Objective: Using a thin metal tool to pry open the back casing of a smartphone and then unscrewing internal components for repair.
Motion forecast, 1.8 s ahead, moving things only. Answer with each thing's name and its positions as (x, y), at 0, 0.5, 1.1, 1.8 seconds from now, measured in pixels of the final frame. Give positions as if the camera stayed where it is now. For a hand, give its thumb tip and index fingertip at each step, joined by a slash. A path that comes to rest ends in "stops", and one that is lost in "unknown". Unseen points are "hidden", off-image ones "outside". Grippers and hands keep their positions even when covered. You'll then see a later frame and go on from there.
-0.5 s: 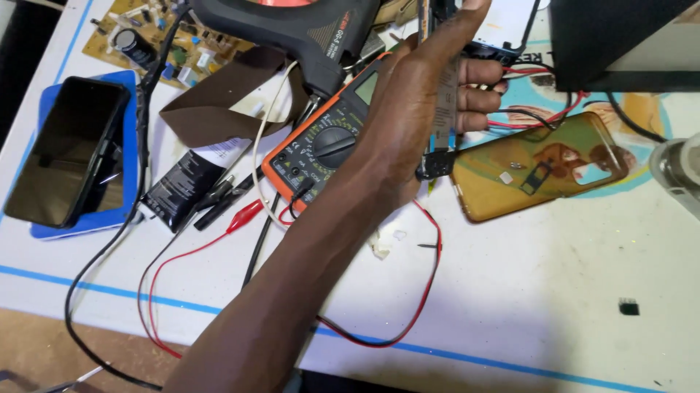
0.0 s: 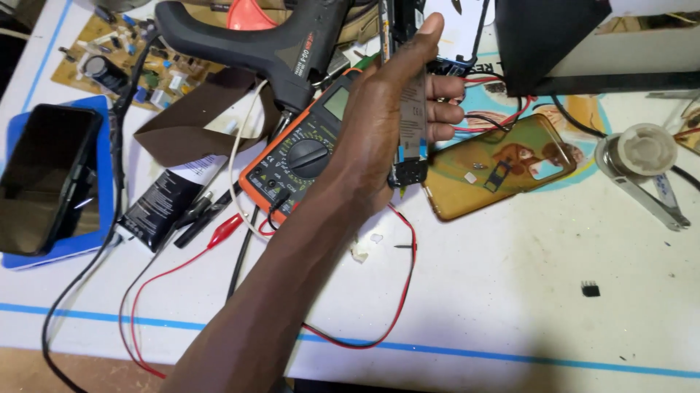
smartphone with exposed battery: (408, 93) (427, 84) (412, 83) (413, 81)
left hand: (432, 39)/(460, 53) (379, 7)/(491, 23) (355, 11)/(465, 14) (379, 12)/(454, 22)

